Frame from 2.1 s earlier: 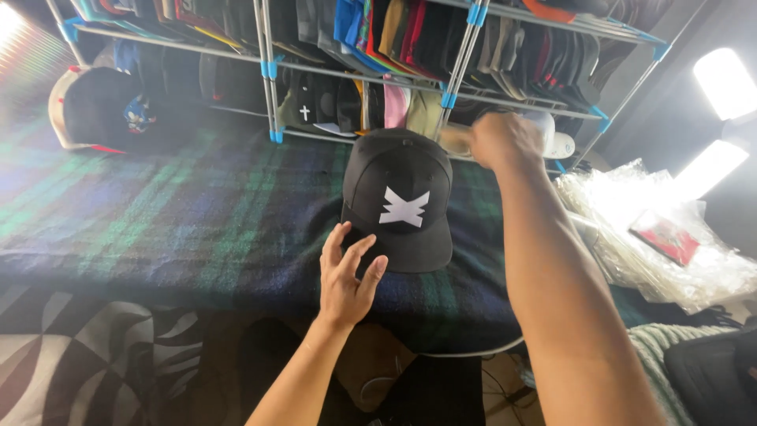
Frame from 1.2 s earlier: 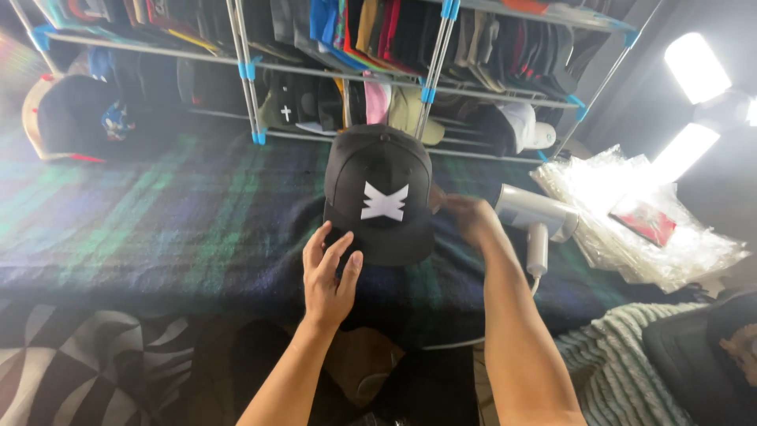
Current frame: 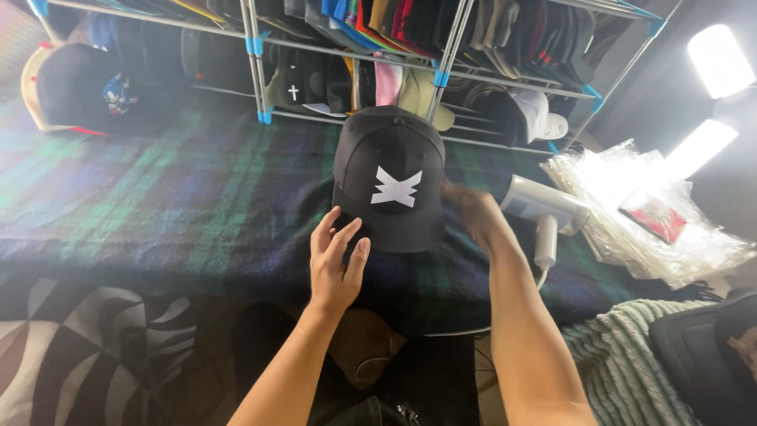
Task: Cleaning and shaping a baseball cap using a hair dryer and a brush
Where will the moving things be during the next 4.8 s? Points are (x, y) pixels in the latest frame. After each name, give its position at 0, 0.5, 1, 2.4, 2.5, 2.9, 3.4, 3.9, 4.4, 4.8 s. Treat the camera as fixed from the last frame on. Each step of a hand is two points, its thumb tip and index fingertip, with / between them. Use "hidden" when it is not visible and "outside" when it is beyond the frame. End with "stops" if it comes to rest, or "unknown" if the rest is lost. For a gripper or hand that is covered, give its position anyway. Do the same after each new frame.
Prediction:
black baseball cap with white logo: (390, 179) (390, 179) (390, 179) (390, 179) (390, 179) (395, 179) (397, 169) (433, 140) (415, 145) (398, 126)
wooden hand brush: (447, 192) (461, 190) (412, 230) (468, 200) (465, 200) (476, 198) stops
left hand: (367, 242)/(359, 222) (359, 240)/(348, 219) (310, 231)/(317, 211) (324, 212)/(327, 203) (321, 208)/(328, 201) (326, 199)/(341, 200) (346, 193)/(348, 197) (352, 126)/(350, 115) (350, 63)/(330, 12) (343, 108)/(350, 104)
right hand: (458, 191)/(454, 184) (475, 224)/(478, 206) (449, 254)/(441, 242) (471, 222)/(478, 214) (464, 214)/(472, 209) (443, 182)/(445, 177) (449, 190)/(447, 182) (534, 169)/(547, 146) (482, 118)/(492, 110) (457, 120)/(455, 120)

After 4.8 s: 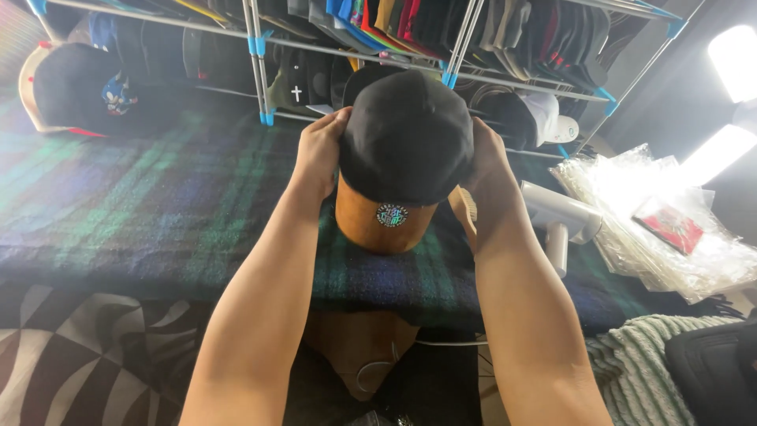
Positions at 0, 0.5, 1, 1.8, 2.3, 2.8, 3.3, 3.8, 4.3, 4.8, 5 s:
black baseball cap with white logo: (406, 133) (403, 144) (400, 157) (385, 166) stops
wooden hand brush: (465, 213) (465, 213) (465, 213) (464, 213) (492, 169) (363, 232) (385, 169) (348, 201) (347, 153) (339, 171) (415, 99)
left hand: (347, 112)/(355, 107) (360, 145)/(331, 128) (397, 201)/(336, 143) (365, 236)/(328, 193) (356, 237)/(337, 205) (355, 236)/(345, 214) (314, 234)/(304, 216) (298, 227)/(294, 213) stops
right hand: (466, 125)/(464, 124) (454, 158)/(470, 140) (397, 209)/(458, 164) (473, 236)/(477, 225) (503, 217)/(510, 191) (411, 242)/(405, 214) (411, 224)/(409, 192) (397, 229)/(390, 209) (379, 207)/(367, 171) (386, 196)/(396, 189) (431, 115)/(436, 111)

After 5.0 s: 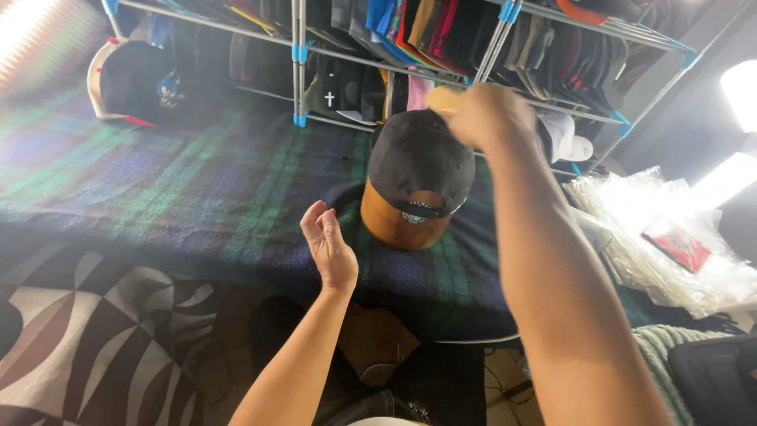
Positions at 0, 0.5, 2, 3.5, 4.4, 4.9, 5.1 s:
wooden hand brush: (447, 103) (393, 113) (485, 150) (496, 181) (504, 190) stops
left hand: (327, 216)/(323, 205) (324, 216)/(317, 204) (331, 215)/(322, 204) (335, 214)/(324, 202) (366, 142)/(365, 148) (372, 141)/(374, 143) (367, 145)/(370, 150)
right hand: (459, 119)/(463, 116) (397, 141)/(402, 143) (486, 174)/(487, 163) (496, 205)/(501, 192) (478, 169)/(478, 176) (470, 143)/(459, 147) (470, 146)/(459, 154)

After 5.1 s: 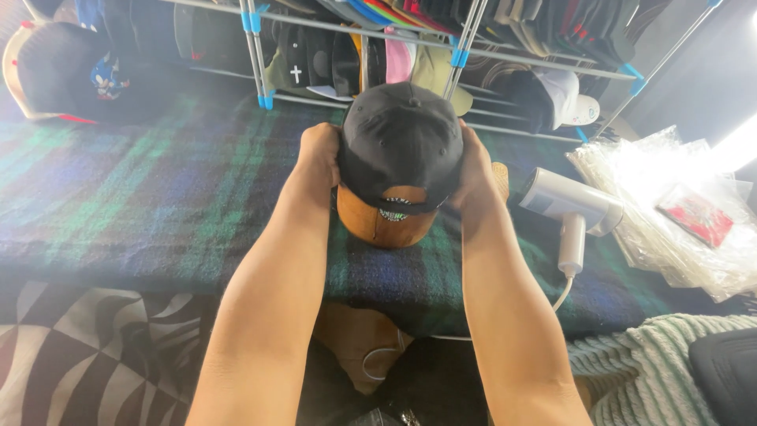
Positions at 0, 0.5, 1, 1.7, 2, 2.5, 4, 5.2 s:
black baseball cap with white logo: (400, 146) (401, 128) (393, 130) (436, 239) (411, 222) (432, 239) (410, 299) (381, 315)
left hand: (340, 130)/(344, 134) (339, 112)/(340, 111) (315, 159)/(299, 189) (375, 157)/(391, 152) (326, 145)/(340, 149) (362, 156)/(366, 151) (367, 323)/(365, 320) (306, 207)/(321, 209)
right hand: (455, 125)/(445, 133) (466, 123)/(459, 123) (484, 177)/(496, 117) (406, 167)/(365, 124) (504, 203)/(512, 133) (489, 298)/(530, 218) (459, 347)/(420, 329) (469, 262)/(446, 214)

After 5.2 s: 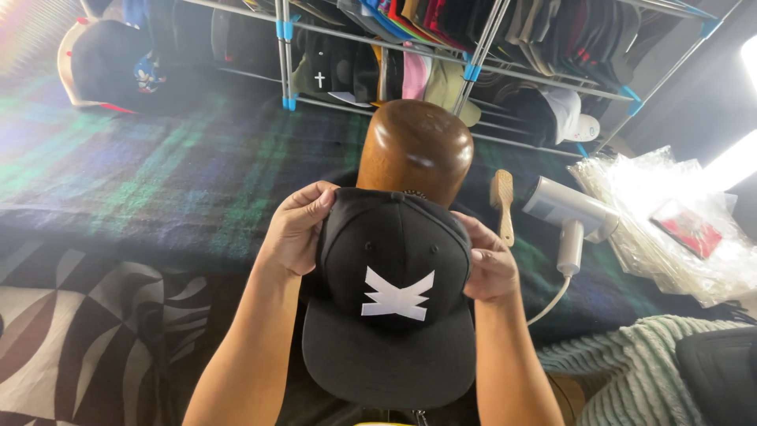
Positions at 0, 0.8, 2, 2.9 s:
black baseball cap with white logo: (392, 296) (254, 207) (144, 74) (144, 79)
left hand: (327, 195)/(340, 199) (147, 206)/(160, 206) (85, 80)/(85, 84) (99, 97)/(93, 97)
right hand: (474, 255)/(455, 209) (297, 144)/(288, 127) (208, 93)/(217, 87) (207, 109)/(207, 108)

